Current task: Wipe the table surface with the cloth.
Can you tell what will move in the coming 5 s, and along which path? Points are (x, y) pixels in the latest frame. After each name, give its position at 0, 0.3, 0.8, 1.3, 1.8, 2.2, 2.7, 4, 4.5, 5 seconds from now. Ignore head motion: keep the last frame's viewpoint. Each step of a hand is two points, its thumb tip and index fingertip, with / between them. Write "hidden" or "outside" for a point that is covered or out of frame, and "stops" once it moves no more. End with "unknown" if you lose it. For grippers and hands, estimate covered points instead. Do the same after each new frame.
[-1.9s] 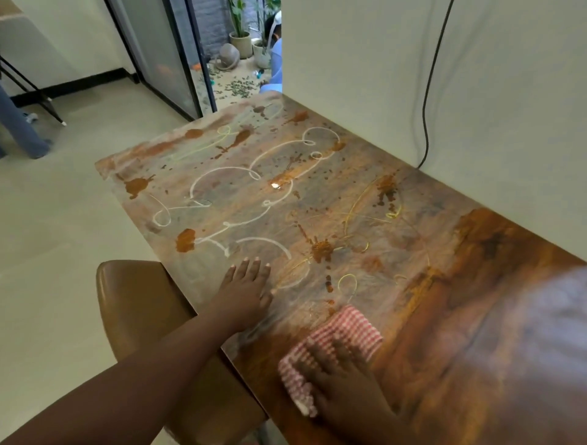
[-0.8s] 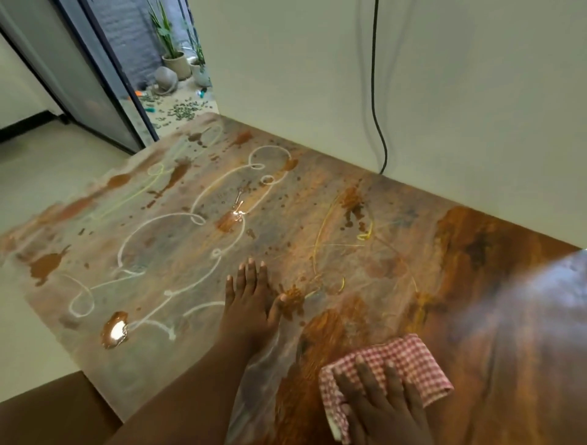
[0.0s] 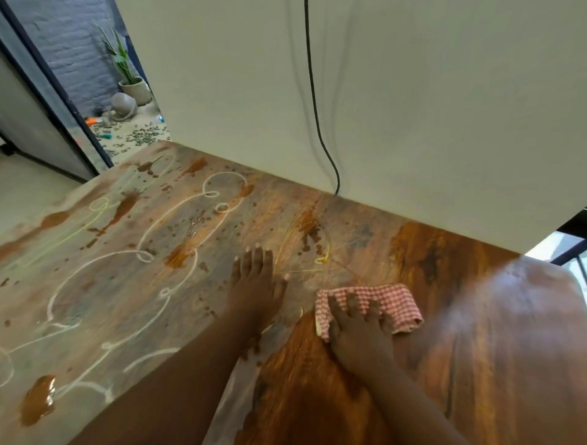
red and white checkered cloth: (367, 309) (385, 320) (377, 301) (364, 250) (376, 233) (373, 216) (379, 221) (335, 203) (346, 204) (337, 220)
left hand: (284, 272)/(265, 244) (300, 253)/(284, 229) (304, 245)/(286, 220) (307, 245)/(289, 219) (308, 245)/(290, 219) (309, 247)/(293, 221) (309, 246)/(293, 220) (308, 245)/(292, 219) (307, 245)/(291, 219) (320, 254)/(288, 217)
right hand: (330, 319)/(330, 292) (355, 340)/(344, 314) (348, 321)/(338, 295) (338, 260)/(337, 241) (349, 232)/(356, 217) (343, 212)/(355, 201) (356, 225)/(355, 210) (312, 198)/(316, 187) (322, 205)/(321, 193) (306, 225)/(303, 212)

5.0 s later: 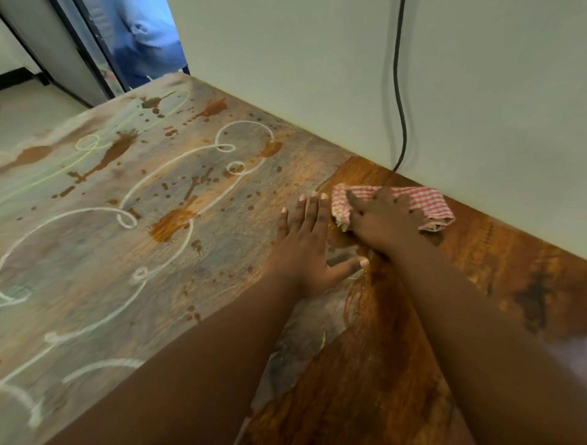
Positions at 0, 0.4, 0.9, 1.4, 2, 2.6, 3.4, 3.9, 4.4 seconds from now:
red and white checkered cloth: (393, 207) (381, 240) (330, 289) (274, 362) outside outside outside outside outside
left hand: (364, 258)/(323, 194) (335, 261)/(293, 180) (273, 400)/(234, 287) outside/(119, 376) outside outside/(78, 389) outside/(72, 395) outside/(10, 417) outside
right hand: (347, 209)/(344, 189) (330, 243)/(338, 213) (274, 298)/(280, 263) (204, 400)/(216, 337) outside/(165, 414) outside outside outside outside

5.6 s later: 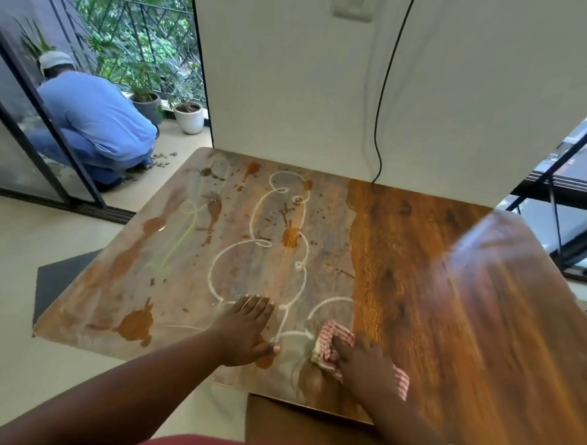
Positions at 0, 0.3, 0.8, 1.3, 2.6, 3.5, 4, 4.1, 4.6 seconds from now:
red and white checkered cloth: (356, 360) (362, 386) (375, 379) (341, 358) (347, 325) (347, 304) (342, 281) (353, 288) (356, 274)
left hand: (280, 347)/(274, 299) (287, 340)/(278, 293) (290, 324)/(282, 282) (278, 270)/(280, 238) (295, 257)/(290, 229) (294, 255)/(288, 227) (304, 247)/(299, 223) (308, 239)/(303, 214) (322, 213)/(317, 191)
right hand: (337, 356)/(332, 335) (344, 393)/(333, 362) (355, 377)/(348, 352) (320, 353)/(323, 329) (333, 313)/(351, 298) (330, 296)/(341, 283) (327, 270)/(338, 260) (340, 276)/(354, 266) (344, 262)/(358, 252)

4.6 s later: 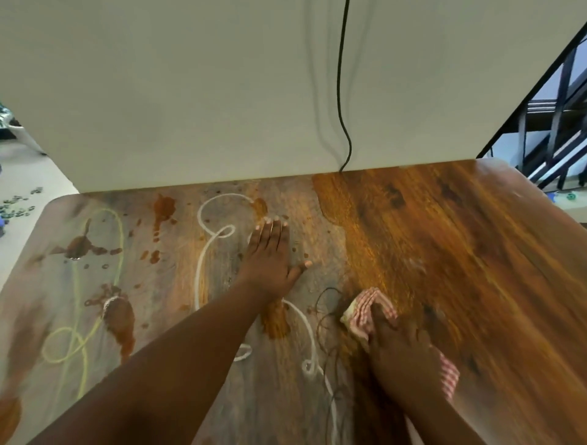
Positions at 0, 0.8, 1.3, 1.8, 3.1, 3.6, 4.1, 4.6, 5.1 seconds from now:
red and white checkered cloth: (396, 340) (340, 254) (326, 211) (319, 188) (293, 186) (288, 203) (308, 229) (320, 251) (335, 293)
left hand: (308, 258)/(282, 219) (296, 224)/(284, 198) (294, 225)/(283, 196) (295, 228)/(279, 193) (297, 226)/(280, 193) (296, 228)/(278, 195) (257, 246)/(224, 209) (271, 299)/(234, 254) (252, 313)/(216, 269)
right hand: (371, 327)/(380, 298) (316, 250)/(322, 232) (306, 208)/(307, 194) (306, 187)/(304, 179) (274, 185)/(272, 183) (284, 201)/(279, 202) (292, 231)/(281, 222) (304, 250)/(290, 238) (317, 292)/(305, 275)

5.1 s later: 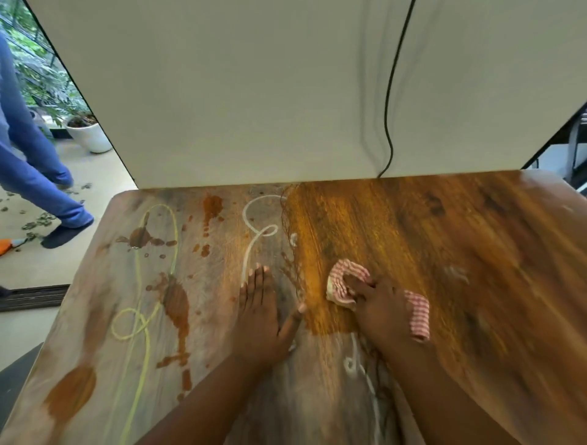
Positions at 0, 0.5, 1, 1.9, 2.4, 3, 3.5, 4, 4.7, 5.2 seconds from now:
red and white checkered cloth: (375, 297) (383, 336) (408, 408) outside outside outside outside outside outside outside
left hand: (303, 308)/(266, 265) (324, 380)/(289, 322) outside/(293, 373) outside outside outside outside outside outside outside
right hand: (357, 295)/(345, 277) (359, 337)/(346, 311) (380, 407)/(362, 377) outside outside outside outside outside outside outside

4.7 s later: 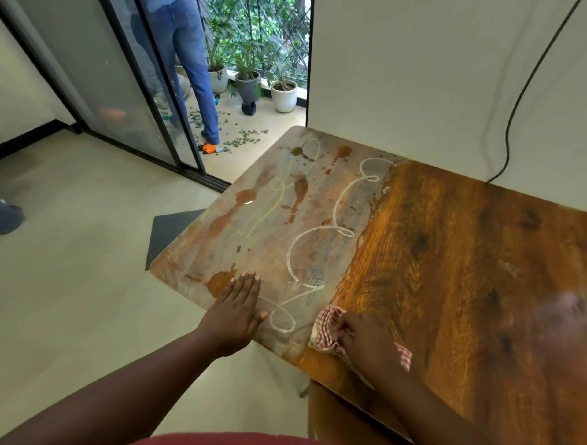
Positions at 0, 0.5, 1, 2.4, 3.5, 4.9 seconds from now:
red and white checkered cloth: (355, 341) (337, 336) (338, 336) (334, 313) (347, 275) (385, 227)
left hand: (265, 308)/(256, 275) (268, 298)/(261, 264) (275, 257)/(280, 230) (320, 222)/(325, 204) (322, 226)/(323, 203) (351, 176)/(344, 156)
right hand: (340, 329)/(335, 317) (324, 323)/(318, 311) (326, 322)/(325, 310) (317, 311)/(314, 299) (330, 272)/(328, 266) (376, 222)/(374, 218)

